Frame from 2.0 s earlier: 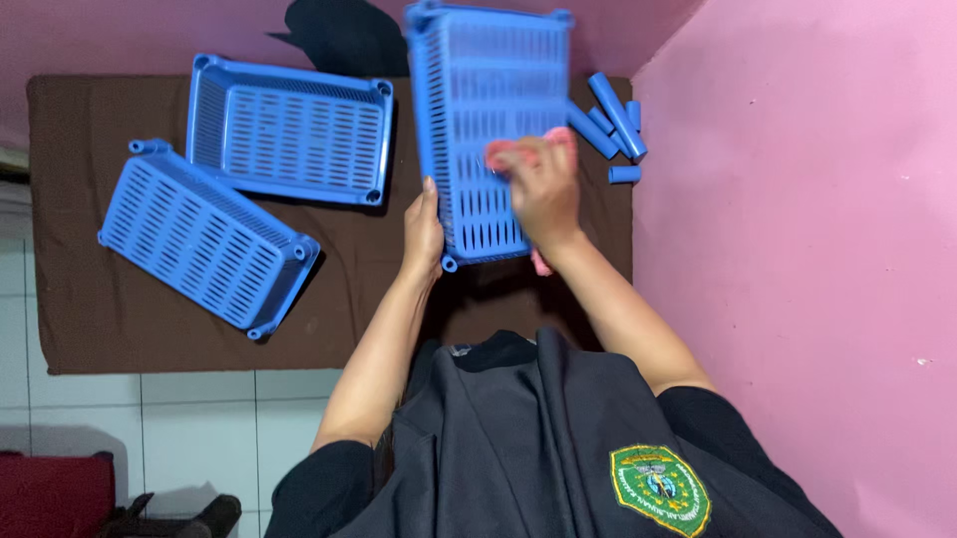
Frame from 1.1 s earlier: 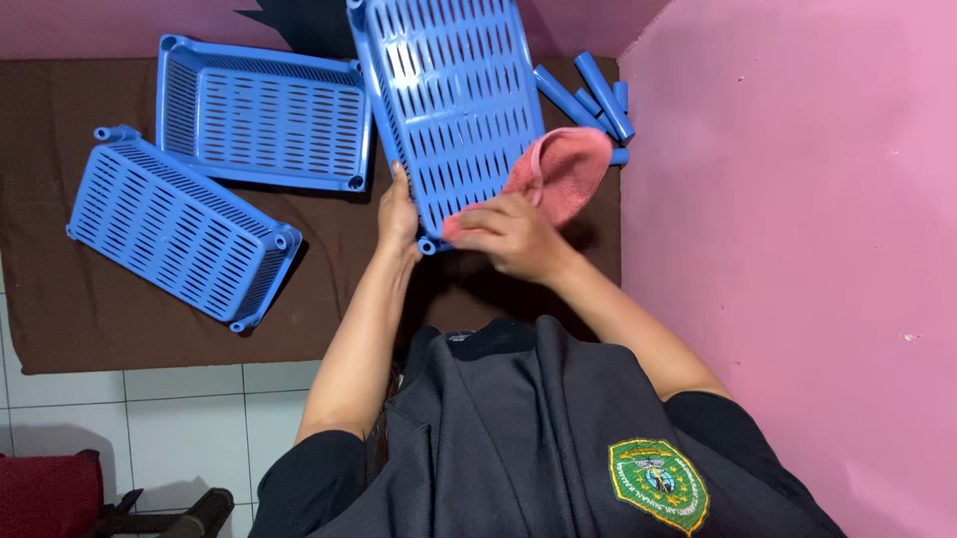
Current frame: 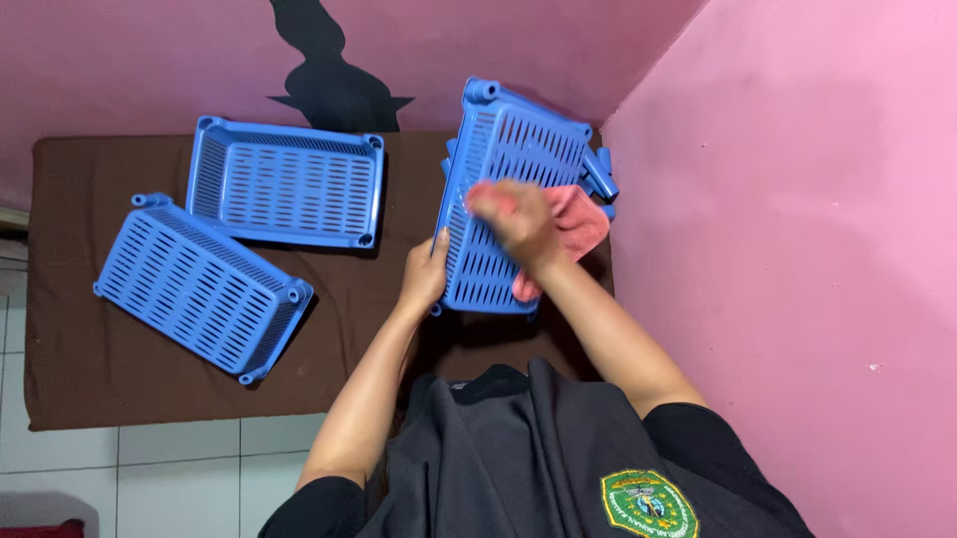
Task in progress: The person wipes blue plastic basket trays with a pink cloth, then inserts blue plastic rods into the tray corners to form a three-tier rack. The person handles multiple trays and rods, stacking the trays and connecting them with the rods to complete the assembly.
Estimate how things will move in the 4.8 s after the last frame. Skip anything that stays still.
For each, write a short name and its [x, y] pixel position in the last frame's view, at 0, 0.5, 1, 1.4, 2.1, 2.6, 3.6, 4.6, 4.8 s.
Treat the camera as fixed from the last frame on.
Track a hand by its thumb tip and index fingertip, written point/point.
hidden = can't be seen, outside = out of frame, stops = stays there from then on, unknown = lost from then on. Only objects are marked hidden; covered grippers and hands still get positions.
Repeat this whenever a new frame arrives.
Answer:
blue plastic basket tray: [511, 202] [490, 201] [440, 176] [441, 184] [452, 173] [463, 176] [464, 172] [451, 178] [451, 175]
pink cloth: [556, 224] [520, 192] [513, 218] [530, 219] [528, 227] [510, 235] [500, 233] [507, 218] [494, 207]
left hand: [443, 232]/[457, 247] [426, 227]/[446, 242] [394, 219]/[420, 217] [394, 225]/[424, 227] [402, 220]/[432, 223] stops
right hand: [479, 214]/[470, 213] [518, 175]/[505, 173] [498, 251]/[480, 248] [503, 267]/[482, 263] [467, 254]/[458, 248] [454, 266]/[441, 259] [488, 248]/[474, 243] [475, 231]/[467, 223] [475, 231]/[463, 223]

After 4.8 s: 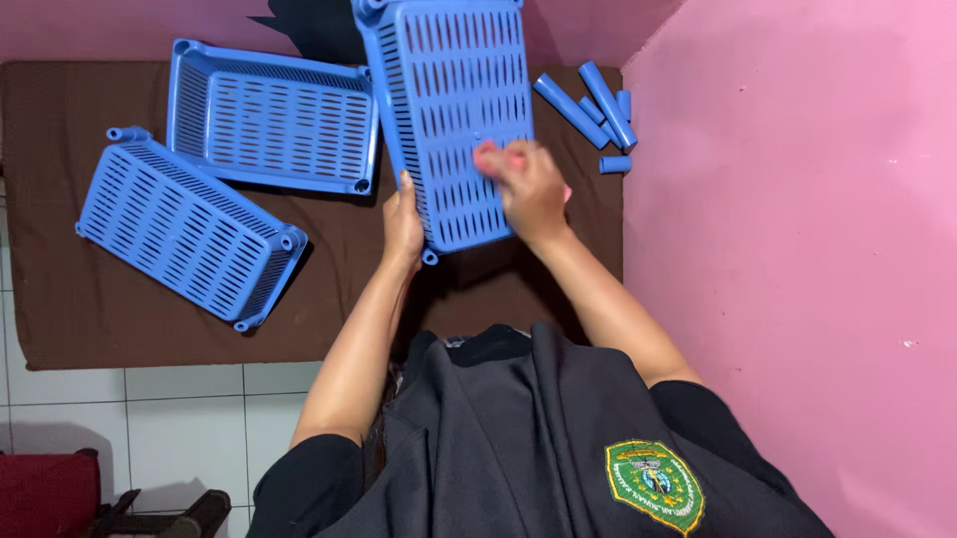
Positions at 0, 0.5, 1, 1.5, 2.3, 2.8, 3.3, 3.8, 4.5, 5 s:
blue plastic basket tray: [456, 123] [462, 138] [485, 189] [485, 162] [504, 167] [527, 177] [489, 149] [496, 137] [487, 110] [482, 139]
pink cloth: [502, 158] [541, 132] [515, 129] [514, 166] [571, 160] [535, 168] [592, 150] [570, 184] [580, 154] [517, 198]
left hand: [406, 175]/[438, 180] [405, 195]/[438, 195] [394, 173]/[368, 122] [360, 145]/[406, 143] [383, 148]/[432, 145] [398, 146]/[442, 155] [364, 157]/[414, 143] [351, 148]/[398, 131] [341, 150]/[389, 129] [399, 196]/[393, 144]
right hand: [480, 184]/[469, 175] [551, 137]/[549, 114] [522, 126]/[505, 123] [470, 186]/[458, 180] [491, 173]/[478, 160] [455, 168]/[445, 161] [504, 152]/[491, 142] [516, 164]/[500, 146] [598, 119]/[605, 107] [470, 225]/[457, 206]

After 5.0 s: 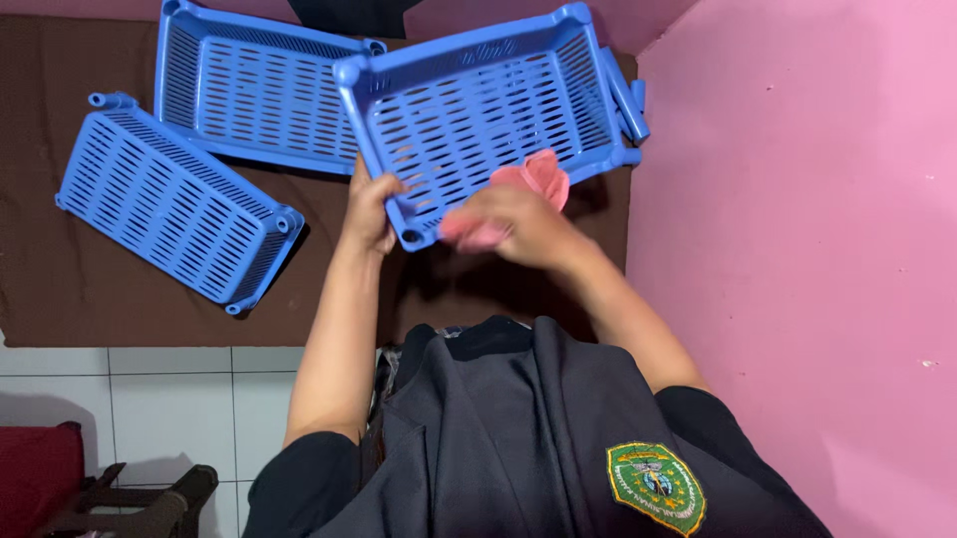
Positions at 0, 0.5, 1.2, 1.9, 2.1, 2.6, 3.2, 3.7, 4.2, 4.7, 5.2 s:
blue plastic basket tray: [484, 129] [522, 148] [528, 185] [497, 216] [503, 191] [619, 208] stops
blue plastic basket tray: [263, 90] [263, 90] [263, 90] [263, 90] [263, 90] [338, 91] [490, 202] [515, 204] [511, 159] [526, 174] [504, 170]
pink cloth: [520, 191] [541, 158] [517, 185] [559, 183] [564, 157] [492, 161] [579, 82] [576, 112] [494, 190] [522, 126] [498, 155]
left hand: [397, 185]/[391, 130] [422, 215]/[438, 166] [431, 215]/[448, 193] [419, 210]/[417, 190] [398, 171]/[387, 155] [441, 170]/[436, 151] [451, 168]/[452, 144] [455, 156]/[460, 159] [442, 144]/[451, 145] [454, 159]/[465, 172] [438, 163]/[459, 175]
right hand: [471, 218]/[458, 198] [470, 152]/[462, 138] [449, 197]/[439, 177] [520, 183]/[535, 173] [532, 152]/[547, 142] [512, 112]/[504, 108] [556, 100]/[579, 87] [501, 131]/[497, 126] [462, 199]/[463, 188] [485, 144]/[492, 137] [460, 166]/[461, 130]

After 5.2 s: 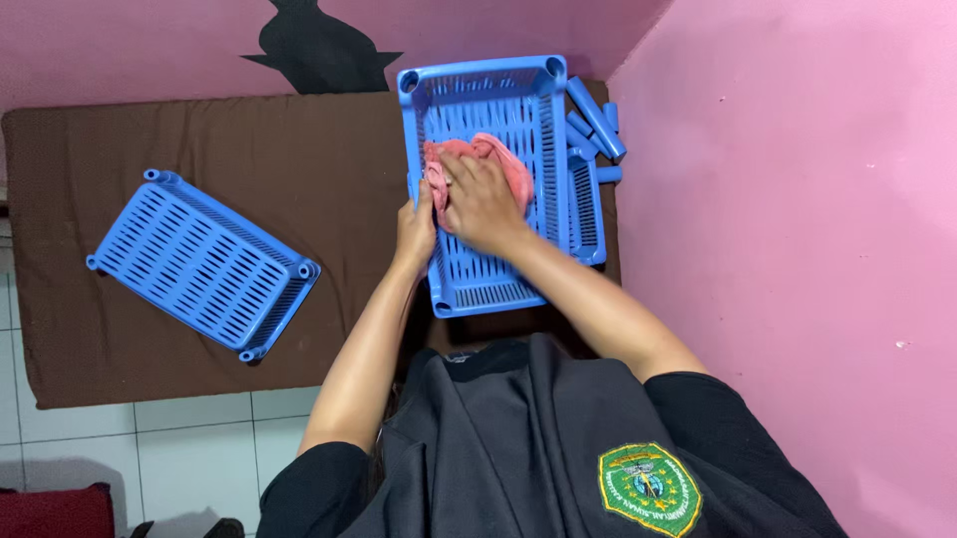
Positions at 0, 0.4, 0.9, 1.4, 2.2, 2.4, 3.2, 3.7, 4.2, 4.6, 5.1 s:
blue plastic basket tray: [487, 185] [475, 167] [486, 181] [473, 172] [488, 177] [438, 141] [470, 148] [500, 165] [485, 158] [505, 158] [519, 171]
pink cloth: [484, 170] [478, 185] [492, 127] [481, 155] [481, 123] [452, 204] [466, 136] [466, 147] [498, 200] [477, 195] [494, 178]
left hand: [428, 184]/[450, 193] [399, 180]/[438, 196] [411, 183]/[438, 199] [407, 184]/[431, 200] [424, 183]/[434, 186] [382, 159]/[408, 162] [420, 170]/[434, 172] [407, 196]/[441, 169] [395, 198]/[408, 162] [425, 214]/[441, 184] [432, 226]/[440, 212]
right hand: [448, 185]/[446, 151] [450, 224]/[435, 185] [446, 179]/[432, 131] [438, 182]/[429, 145] [458, 163]/[461, 123] [452, 226]/[430, 206] [456, 178]/[452, 138] [419, 190]/[427, 142] [481, 258]/[475, 226] [460, 203]/[461, 187] [441, 198]/[435, 178]

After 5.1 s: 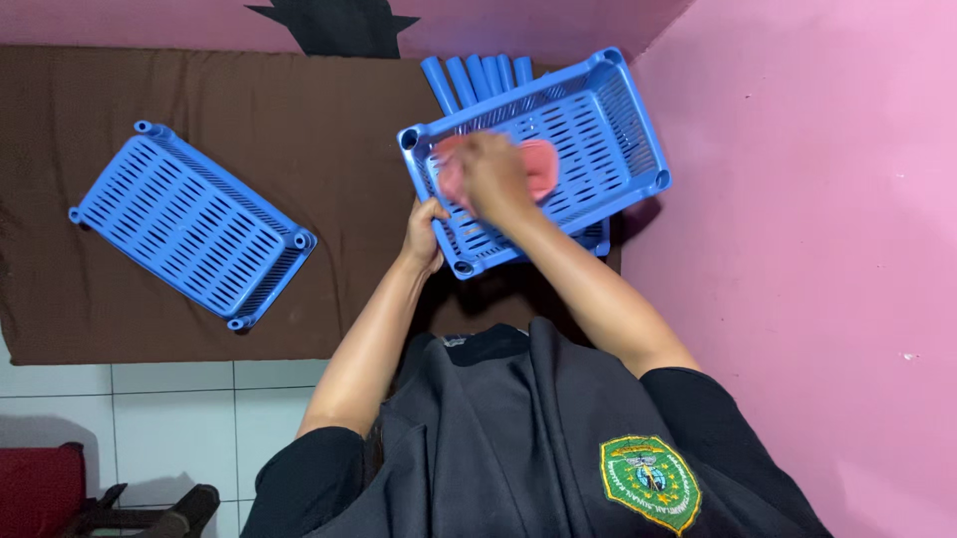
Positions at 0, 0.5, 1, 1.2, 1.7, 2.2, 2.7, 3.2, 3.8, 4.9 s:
blue plastic basket tray: [534, 164] [535, 180] [535, 163] [528, 155] [514, 179] [511, 174] [491, 139] [483, 139] [496, 118] [459, 144]
pink cloth: [508, 170] [520, 171] [502, 163] [496, 170] [549, 133] [540, 154] [521, 160] [548, 141] [557, 110] [482, 178]
left hand: [442, 214]/[451, 201] [440, 218]/[454, 186] [435, 209]/[447, 192] [434, 213]/[451, 201] [422, 228]/[427, 178] [412, 223]/[426, 183] [404, 209]/[423, 169] [396, 202]/[417, 159] [381, 74]/[392, 59] [394, 118]/[424, 118]
right hand: [453, 186]/[448, 166] [463, 177]/[458, 162] [445, 192]/[435, 166] [449, 211]/[435, 179] [528, 118]/[522, 119] [531, 114]/[518, 124] [495, 182]/[488, 172] [501, 170]/[497, 165] [563, 114]/[537, 87] [469, 167]/[467, 154]

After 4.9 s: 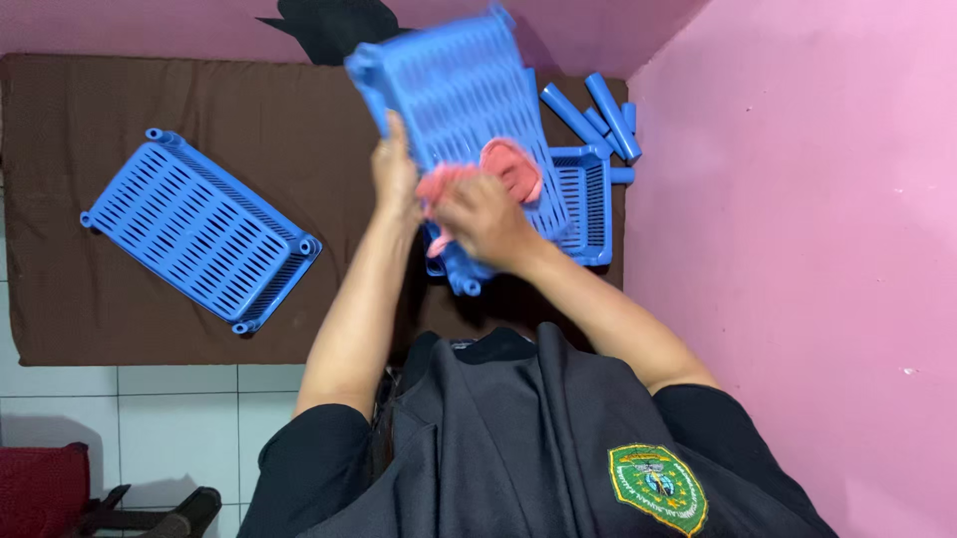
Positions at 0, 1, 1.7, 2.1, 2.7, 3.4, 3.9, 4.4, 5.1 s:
blue plastic basket tray: [464, 146] [520, 132] [528, 188] stops
blue plastic basket tray: [197, 232] [197, 232] [164, 241] [170, 241] [228, 108] [541, 125] [533, 147] [512, 122] [531, 119]
pink cloth: [486, 179] [593, 165] [387, 231] [322, 266] [373, 165] [522, 164] [594, 90] [525, 178] [538, 173]
left hand: [399, 119]/[429, 120] [368, 120]/[388, 113] [272, 221]/[204, 230] [224, 261]/[182, 289] [265, 178]/[288, 166] [463, 146]/[480, 163] [458, 154]/[474, 166] [438, 141]/[463, 146] [454, 151]/[444, 128]
right hand: [473, 168]/[471, 156] [543, 199]/[530, 172] [394, 213]/[374, 189] [305, 245]/[290, 227] [394, 145]/[391, 133] [493, 145]/[479, 137] [540, 103]/[529, 71] [505, 163]/[489, 161] [502, 183]/[498, 151]

